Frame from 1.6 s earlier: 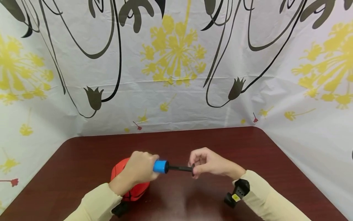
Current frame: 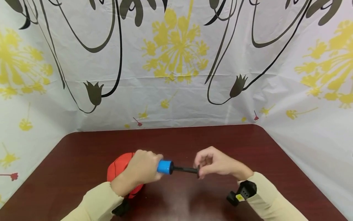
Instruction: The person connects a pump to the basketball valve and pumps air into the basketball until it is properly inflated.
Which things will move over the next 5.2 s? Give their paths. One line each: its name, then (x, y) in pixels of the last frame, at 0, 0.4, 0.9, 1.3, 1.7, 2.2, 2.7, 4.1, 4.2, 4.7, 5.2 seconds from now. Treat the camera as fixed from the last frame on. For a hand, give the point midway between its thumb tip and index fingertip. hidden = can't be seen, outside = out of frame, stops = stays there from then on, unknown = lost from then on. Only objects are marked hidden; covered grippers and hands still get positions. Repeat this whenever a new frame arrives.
small red basketball: (125, 174) (123, 169) (127, 173) (128, 172) (112, 172) (125, 168) (121, 166) (117, 167) (120, 168) (123, 168) (128, 162)
blue and black hand pump: (164, 167) (165, 166) (163, 164) (162, 167) (153, 165) (164, 167) (163, 163) (161, 166) (165, 166) (165, 166) (169, 161)
left hand: (163, 168) (164, 167) (163, 166) (161, 168) (153, 166) (162, 167) (162, 165) (160, 168) (163, 168) (163, 168) (167, 164)
right hand: (203, 172) (201, 173) (213, 172) (185, 172) (205, 174) (189, 171) (193, 170) (211, 173) (204, 171) (207, 174) (191, 166)

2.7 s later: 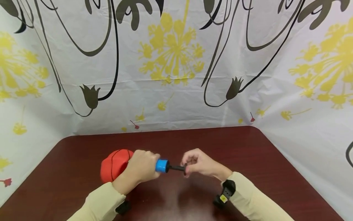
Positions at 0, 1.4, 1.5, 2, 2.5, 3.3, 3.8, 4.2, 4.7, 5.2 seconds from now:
small red basketball: (118, 169) (114, 171) (117, 171) (120, 171) (125, 165) (130, 163) (117, 163) (122, 164) (119, 164) (115, 167)
blue and black hand pump: (161, 166) (159, 169) (162, 168) (162, 169) (166, 163) (165, 162) (161, 165) (164, 168) (161, 166) (153, 163)
right hand: (190, 172) (208, 175) (200, 173) (203, 176) (188, 168) (186, 166) (197, 170) (194, 174) (189, 173) (202, 172)

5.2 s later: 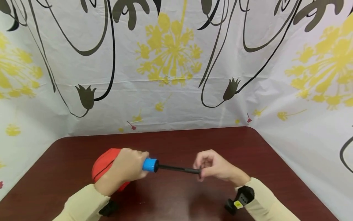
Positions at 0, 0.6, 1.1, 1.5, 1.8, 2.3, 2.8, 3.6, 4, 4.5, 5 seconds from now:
small red basketball: (111, 169) (123, 167) (118, 170) (115, 168) (110, 166) (113, 166) (116, 164) (120, 173) (113, 166) (120, 167) (108, 169)
blue and black hand pump: (151, 165) (163, 173) (161, 175) (160, 173) (156, 170) (159, 171) (159, 168) (161, 174) (158, 166) (160, 168) (156, 170)
left hand: (151, 166) (161, 172) (159, 175) (157, 173) (154, 170) (156, 171) (157, 169) (159, 174) (155, 167) (159, 169) (154, 170)
right hand: (200, 174) (187, 178) (197, 184) (198, 181) (206, 177) (193, 177) (183, 175) (188, 180) (201, 176) (182, 175) (201, 178)

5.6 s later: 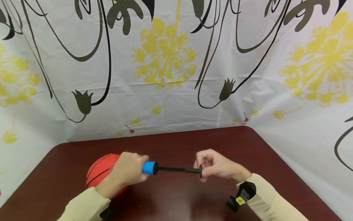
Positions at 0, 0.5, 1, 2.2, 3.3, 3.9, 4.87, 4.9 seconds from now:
small red basketball: (107, 176) (121, 174) (107, 173) (117, 172) (106, 168) (113, 171) (111, 174) (110, 174)
blue and black hand pump: (150, 168) (164, 170) (156, 168) (157, 171) (152, 174) (157, 173) (153, 171) (151, 171)
left hand: (151, 170) (163, 172) (154, 171) (156, 171) (150, 173) (155, 173) (153, 172) (152, 172)
right hand: (201, 174) (187, 174) (192, 174) (184, 177) (203, 181) (187, 180) (202, 180) (204, 180)

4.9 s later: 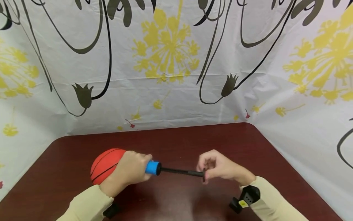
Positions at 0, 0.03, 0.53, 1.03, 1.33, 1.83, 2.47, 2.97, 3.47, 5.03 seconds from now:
small red basketball: (111, 169) (110, 169) (120, 166) (108, 167) (119, 164) (112, 164) (116, 172) (115, 169) (108, 173) (109, 175)
blue and black hand pump: (153, 168) (152, 168) (162, 171) (156, 167) (160, 169) (156, 165) (160, 170) (163, 167) (155, 167) (154, 166)
left hand: (154, 168) (153, 168) (162, 171) (154, 168) (160, 170) (156, 166) (159, 170) (161, 169) (156, 169) (155, 169)
right hand: (203, 177) (206, 177) (184, 176) (205, 173) (182, 175) (209, 171) (192, 175) (190, 172) unknown

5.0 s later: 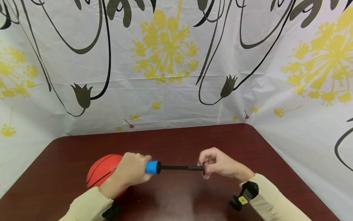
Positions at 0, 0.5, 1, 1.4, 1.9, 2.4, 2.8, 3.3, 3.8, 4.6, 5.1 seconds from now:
small red basketball: (108, 176) (112, 168) (106, 170) (112, 169) (111, 168) (97, 173) (117, 169) (103, 172) (107, 172) (115, 172) (112, 175)
blue and black hand pump: (153, 167) (157, 169) (156, 166) (161, 169) (159, 168) (149, 165) (160, 165) (151, 166) (157, 169) (161, 172) (158, 171)

